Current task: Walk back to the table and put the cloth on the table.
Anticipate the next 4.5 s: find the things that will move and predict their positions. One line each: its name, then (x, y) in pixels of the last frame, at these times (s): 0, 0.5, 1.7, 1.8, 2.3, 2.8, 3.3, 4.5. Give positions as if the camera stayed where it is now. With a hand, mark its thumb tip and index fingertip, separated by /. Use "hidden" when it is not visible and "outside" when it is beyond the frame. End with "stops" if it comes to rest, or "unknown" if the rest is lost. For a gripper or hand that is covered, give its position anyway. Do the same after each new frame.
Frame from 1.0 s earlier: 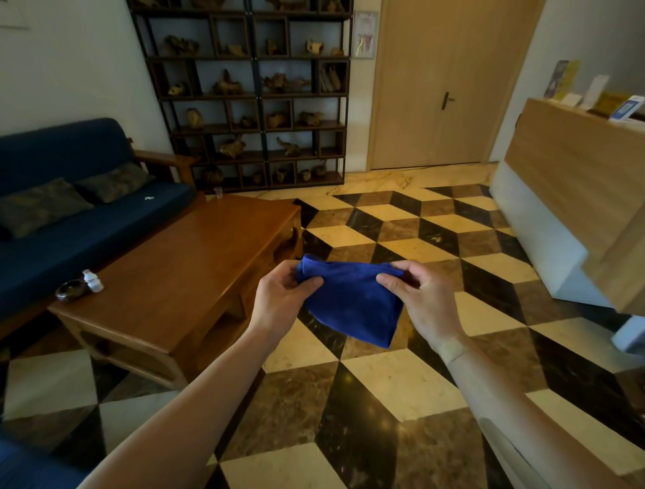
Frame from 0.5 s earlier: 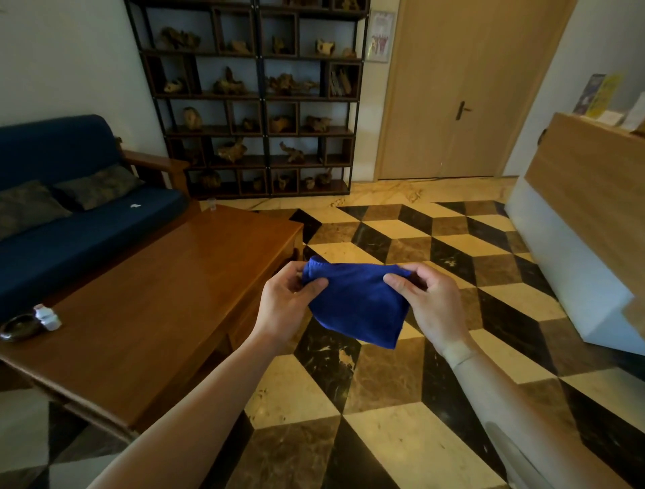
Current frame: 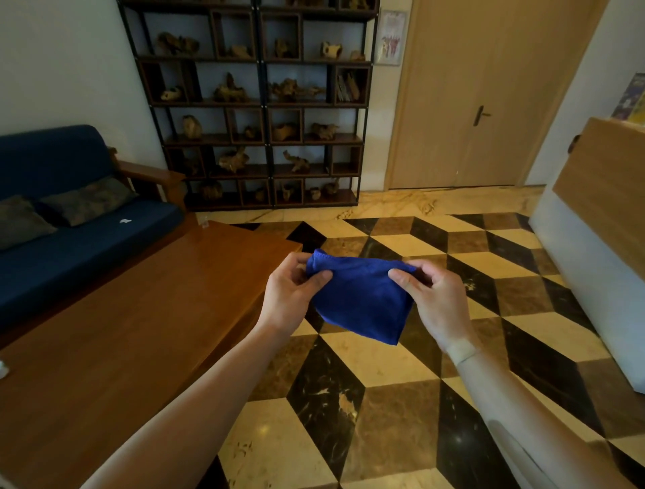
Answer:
blue cloth: (363, 294) (396, 206) (326, 146) (320, 143) (290, 130) (248, 144) (236, 145) (277, 236)
left hand: (326, 269)/(324, 258) (370, 195)/(366, 189) (311, 140)/(309, 137) (305, 138)/(303, 134) (278, 129)/(276, 126) (235, 144)/(232, 142) (225, 146)/(222, 143) (271, 242)/(270, 242)
right hand: (395, 266)/(396, 263) (413, 190)/(412, 189) (334, 135)/(334, 136) (327, 132)/(326, 132) (294, 122)/(293, 122) (247, 134)/(245, 134) (236, 136)/(235, 135) (277, 230)/(278, 231)

